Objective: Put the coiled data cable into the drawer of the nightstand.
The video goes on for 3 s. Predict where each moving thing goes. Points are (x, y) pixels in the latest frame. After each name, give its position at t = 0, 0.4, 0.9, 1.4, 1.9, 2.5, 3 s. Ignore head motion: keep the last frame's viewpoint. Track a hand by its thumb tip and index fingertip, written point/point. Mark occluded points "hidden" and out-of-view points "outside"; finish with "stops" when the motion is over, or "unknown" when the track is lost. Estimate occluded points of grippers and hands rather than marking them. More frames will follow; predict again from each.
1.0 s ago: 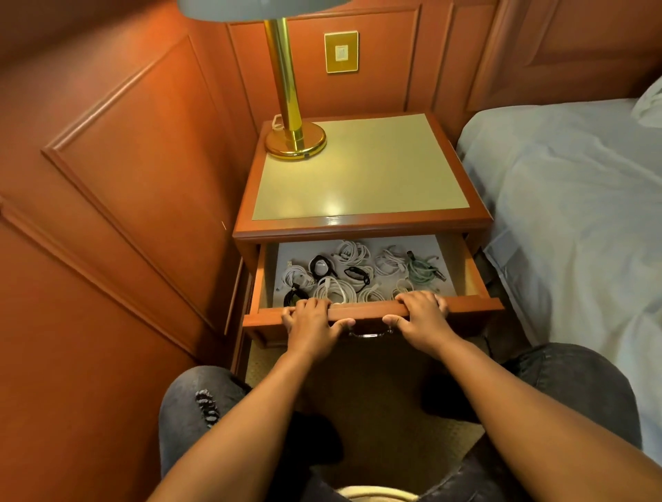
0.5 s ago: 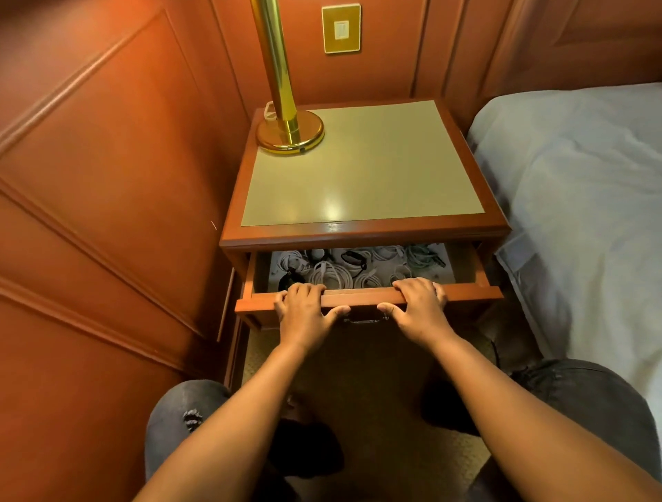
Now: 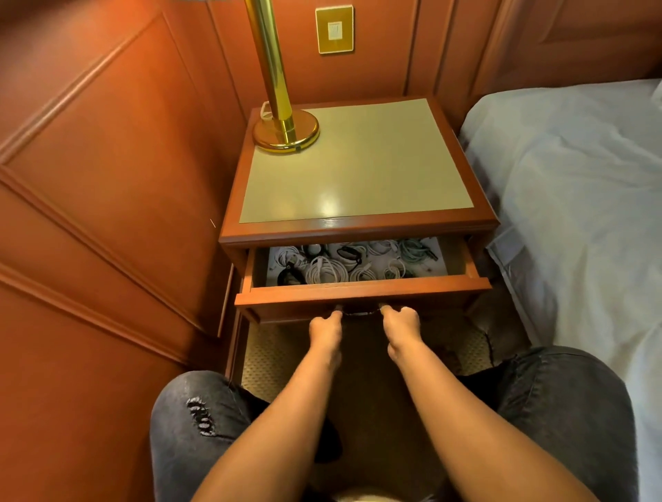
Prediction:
wooden nightstand drawer: (360, 287) (362, 284) (360, 284) (357, 278) (356, 261) (352, 252) (355, 253)
left hand: (340, 312)/(338, 318) (338, 311)/(336, 306) (313, 300)/(316, 304) (317, 288)/(293, 297) (318, 257)/(295, 268) (312, 229)/(311, 248) (317, 235)/(303, 254)
right hand: (381, 307)/(384, 308) (382, 304)/(382, 301) (385, 290)/(392, 298) (382, 281)/(425, 291) (378, 251)/(420, 255) (379, 228)/(416, 243) (381, 228)/(402, 242)

